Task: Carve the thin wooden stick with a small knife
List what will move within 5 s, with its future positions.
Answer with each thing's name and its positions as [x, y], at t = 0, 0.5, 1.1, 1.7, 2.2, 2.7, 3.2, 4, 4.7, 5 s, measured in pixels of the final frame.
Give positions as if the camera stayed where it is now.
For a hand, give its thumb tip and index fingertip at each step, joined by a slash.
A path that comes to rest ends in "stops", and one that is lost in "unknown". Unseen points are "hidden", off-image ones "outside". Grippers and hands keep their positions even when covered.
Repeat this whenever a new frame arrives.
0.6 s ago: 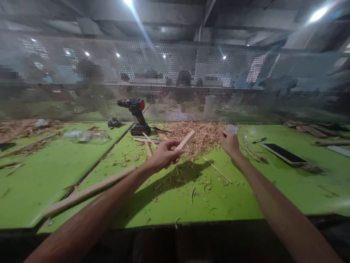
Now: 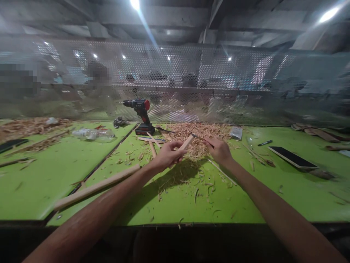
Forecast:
small carving knife: [203, 140] [200, 141] [197, 143] [190, 147] [208, 136] [189, 147] [215, 135] [207, 138] [198, 142] [194, 144]
left hand: [188, 151]/[187, 148] [185, 147]/[185, 144] [191, 148]/[186, 148] [189, 146]/[188, 144] [190, 150]/[188, 146] [190, 147]/[187, 144] [190, 149]/[188, 145] [191, 150]/[189, 148] [191, 144]/[187, 146] [194, 150]/[190, 147]
right hand: [203, 141]/[200, 139] [200, 142]/[196, 141] [199, 144]/[196, 141] [192, 150]/[187, 147] [208, 137]/[205, 137] [190, 151]/[186, 147] [212, 135]/[208, 136] [206, 138]/[203, 139] unknown

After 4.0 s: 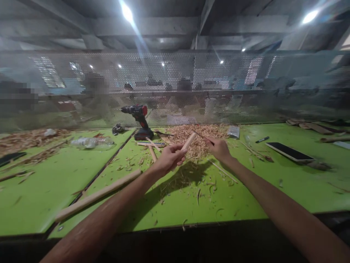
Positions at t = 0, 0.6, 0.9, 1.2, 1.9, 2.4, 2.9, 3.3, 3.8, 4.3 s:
thin wooden stick with dark markings: [185, 147] [182, 144] [183, 145] [187, 147] [180, 146] [180, 151] [181, 149] [178, 143] [192, 156] [181, 147]
small carving knife: [205, 138] [196, 142] [192, 145] [216, 137] [203, 139] [199, 139] [200, 142] [196, 145] [206, 135] [198, 137]
left hand: [189, 150]/[188, 149] [189, 145]/[186, 147] [192, 150]/[189, 148] [192, 154]/[192, 143] [181, 144]/[185, 146] [180, 149]/[182, 148] [178, 144]/[174, 142] [177, 143]/[169, 141] [190, 158]/[187, 158] [189, 150]/[185, 152]

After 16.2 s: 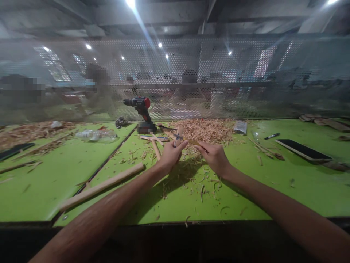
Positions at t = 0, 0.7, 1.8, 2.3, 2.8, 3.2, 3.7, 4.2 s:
small carving knife: [192, 142] [192, 142] [192, 142] [192, 140] [197, 138] [201, 137] [192, 141] [192, 141]

